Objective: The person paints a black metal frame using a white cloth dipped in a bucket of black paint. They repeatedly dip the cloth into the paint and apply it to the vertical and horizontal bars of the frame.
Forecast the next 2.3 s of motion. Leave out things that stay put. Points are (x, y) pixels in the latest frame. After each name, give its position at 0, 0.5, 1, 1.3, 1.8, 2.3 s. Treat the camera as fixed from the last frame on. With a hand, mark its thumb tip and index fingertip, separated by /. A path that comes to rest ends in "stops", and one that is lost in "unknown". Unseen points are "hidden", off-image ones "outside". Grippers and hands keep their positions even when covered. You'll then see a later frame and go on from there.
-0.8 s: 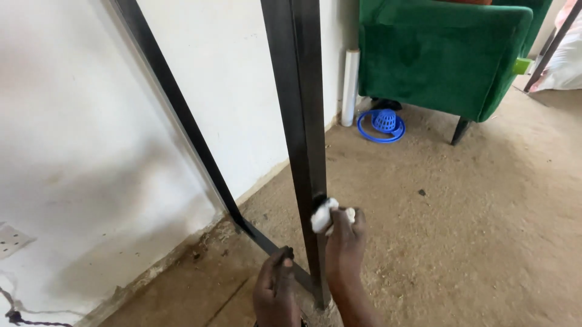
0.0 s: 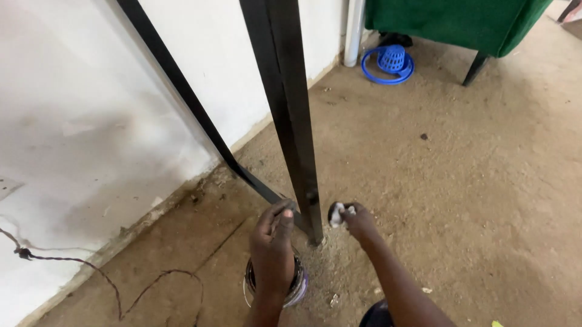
white cloth with black paint: (337, 214) (332, 226) (323, 169) (322, 78) outside (295, 243)
left hand: (289, 211)/(294, 203) (314, 244)/(317, 237) (314, 196)/(315, 182) (307, 169)/(310, 151) (230, 140)/(236, 111) (201, 196)/(209, 177)
right hand: (340, 210)/(340, 210) (336, 221)/(328, 219) (322, 158)/(316, 163) (319, 79)/(310, 62) outside (296, 226)/(304, 236)

